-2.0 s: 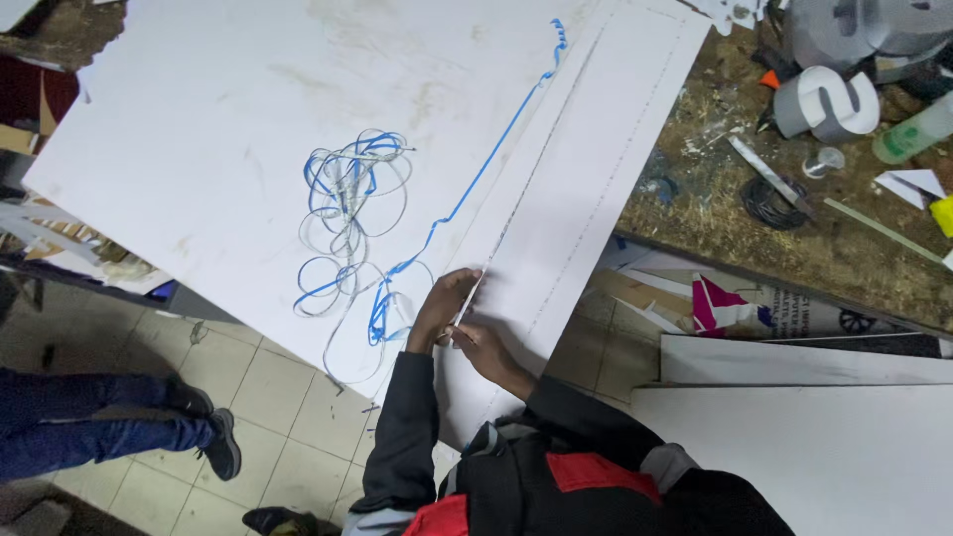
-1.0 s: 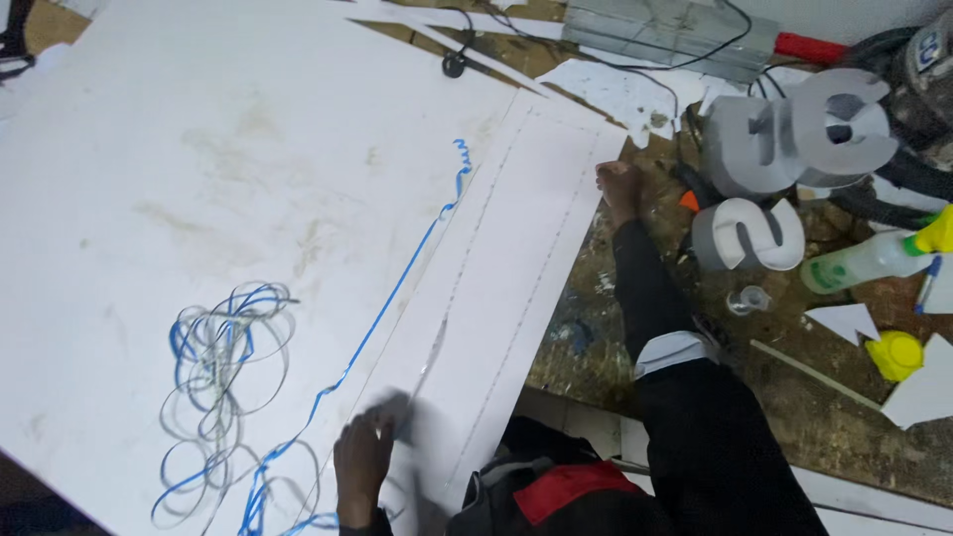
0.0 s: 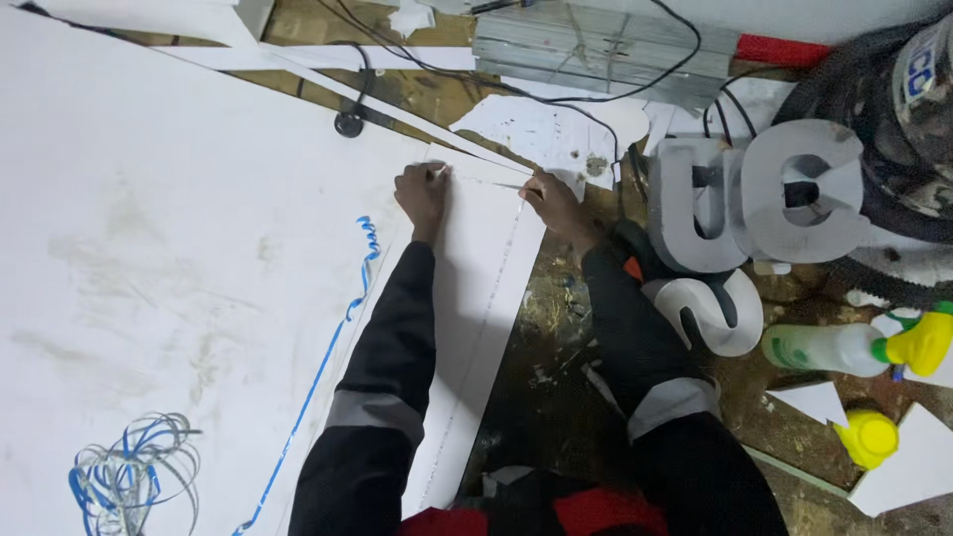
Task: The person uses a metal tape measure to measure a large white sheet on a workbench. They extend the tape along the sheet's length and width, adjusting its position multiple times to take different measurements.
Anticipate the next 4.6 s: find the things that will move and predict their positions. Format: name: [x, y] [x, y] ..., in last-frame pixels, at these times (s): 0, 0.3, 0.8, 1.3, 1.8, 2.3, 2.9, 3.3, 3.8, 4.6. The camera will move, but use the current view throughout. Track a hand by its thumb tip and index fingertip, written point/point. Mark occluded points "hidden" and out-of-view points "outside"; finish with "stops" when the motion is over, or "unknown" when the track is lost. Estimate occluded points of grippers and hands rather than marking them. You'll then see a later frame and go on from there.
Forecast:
left hand: [452, 160]/[445, 160] [451, 163]/[449, 166] [457, 149]/[459, 146] [460, 152]/[458, 151] [464, 138]/[462, 134] stops
right hand: [506, 188]/[510, 191] [504, 185]/[507, 193] [515, 202]/[518, 183] [511, 217]/[513, 203] [524, 191]/[530, 175] [518, 190]/[518, 170] [521, 190]/[520, 172] [529, 192]/[523, 174] [525, 192]/[522, 183] [527, 194]/[523, 187]

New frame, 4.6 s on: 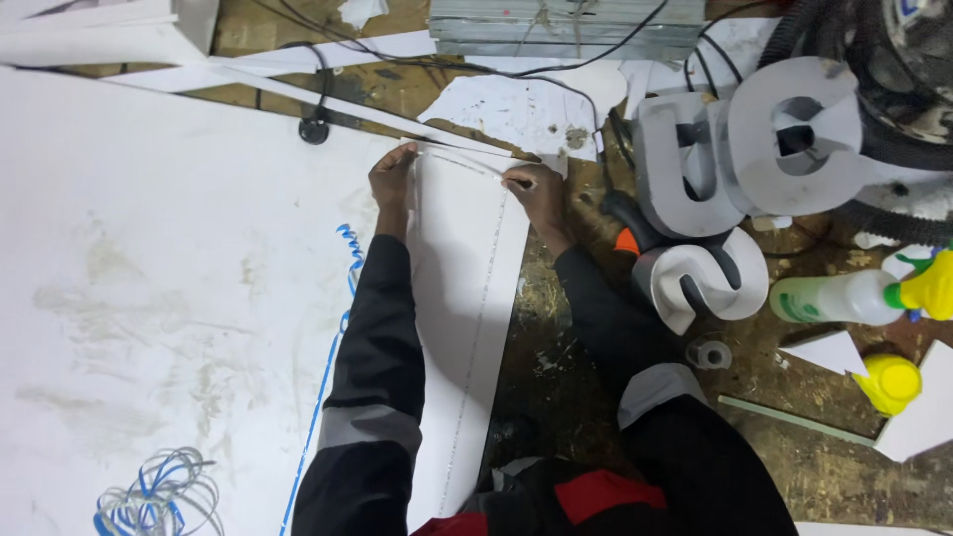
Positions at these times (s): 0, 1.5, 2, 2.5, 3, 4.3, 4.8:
left hand: [422, 130]/[417, 130] [426, 130]/[423, 136] [429, 146]/[428, 139] [439, 147]/[438, 144] [439, 156]/[439, 152] [432, 154]/[429, 153] [431, 154]/[427, 150]

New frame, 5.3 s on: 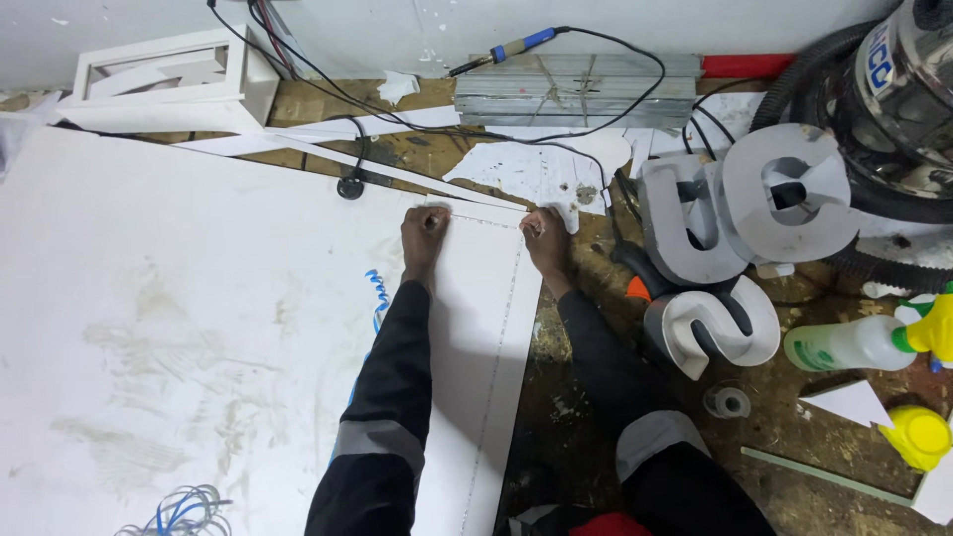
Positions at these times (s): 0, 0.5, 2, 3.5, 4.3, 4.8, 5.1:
right hand: [513, 222]/[516, 218] [523, 210]/[521, 207] [503, 225]/[504, 218] [512, 216]/[510, 209] [504, 216]/[515, 216] [502, 219]/[513, 208] [498, 273]/[511, 209]

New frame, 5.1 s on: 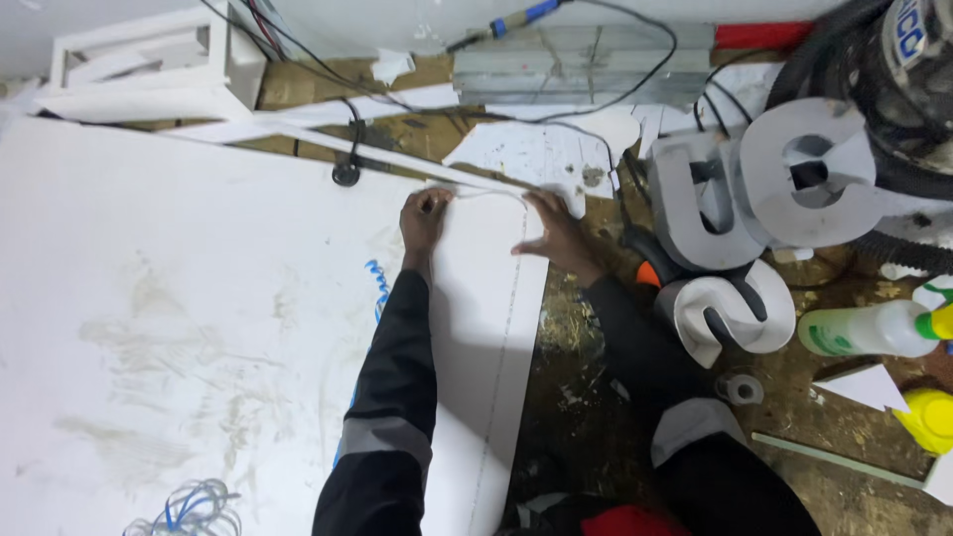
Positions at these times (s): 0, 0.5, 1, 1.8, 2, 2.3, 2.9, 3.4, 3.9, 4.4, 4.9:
right hand: [502, 261]/[515, 194] [495, 227]/[506, 191] [505, 207]/[507, 206] [508, 208]/[513, 208] [509, 212]/[513, 212] [511, 212]/[516, 207] [510, 212]/[517, 214] [512, 215]/[516, 216] stops

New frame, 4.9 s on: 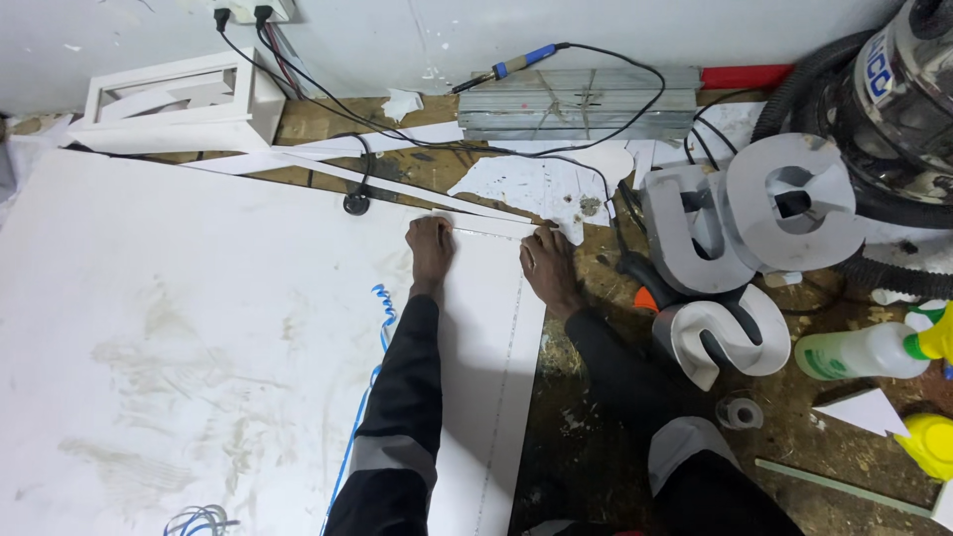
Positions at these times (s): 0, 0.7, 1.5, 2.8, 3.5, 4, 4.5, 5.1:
thin white tape strip: [485, 232] [481, 234] [459, 231] [456, 230] [442, 235] [437, 266] [422, 248] [416, 222]
left hand: [455, 223]/[455, 222] [453, 223]/[453, 221] [454, 217]/[456, 221] [460, 217]/[456, 218] [426, 193]/[441, 195] [421, 266]/[417, 271] [400, 248]/[404, 249] [379, 207]/[382, 202]
right hand: [520, 248]/[522, 247] [510, 251]/[519, 253] [452, 260]/[485, 233] [434, 258]/[469, 224] [427, 259]/[453, 224] [441, 253]/[450, 224] [446, 246]/[443, 227] [451, 242]/[448, 223]

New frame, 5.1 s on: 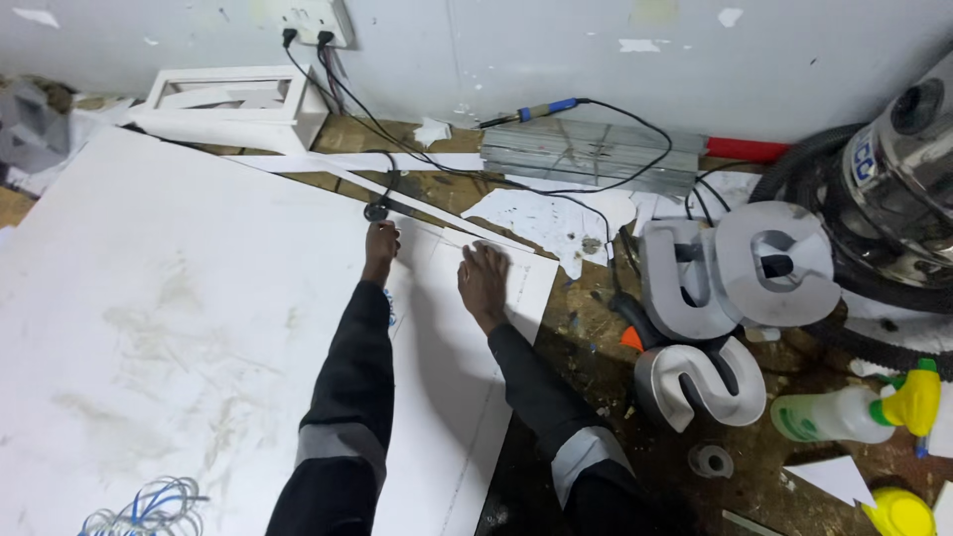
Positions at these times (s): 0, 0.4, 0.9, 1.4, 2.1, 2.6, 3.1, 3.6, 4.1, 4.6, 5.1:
thin white tape strip: [429, 235] [428, 239] [430, 273] [436, 286] [441, 286] [445, 295] [434, 316] [421, 366] [404, 382] [396, 400] [387, 420]
left hand: [397, 217]/[401, 213] [415, 237]/[413, 235] [423, 292]/[429, 273] [428, 310]/[432, 294] [432, 318]/[439, 304] [437, 337]/[437, 327] [417, 380]/[419, 376] [391, 465]/[395, 467] [347, 517]/[354, 518] outside outside
right hand: [458, 258]/[458, 240] [445, 248]/[454, 238] [451, 244]/[443, 240] [451, 256]/[443, 255] [443, 244]/[447, 243] [451, 250]/[449, 247] [452, 251]/[450, 249] [447, 252]/[444, 247] [453, 250]/[446, 246] [454, 252]/[446, 251] [450, 270]/[445, 251]

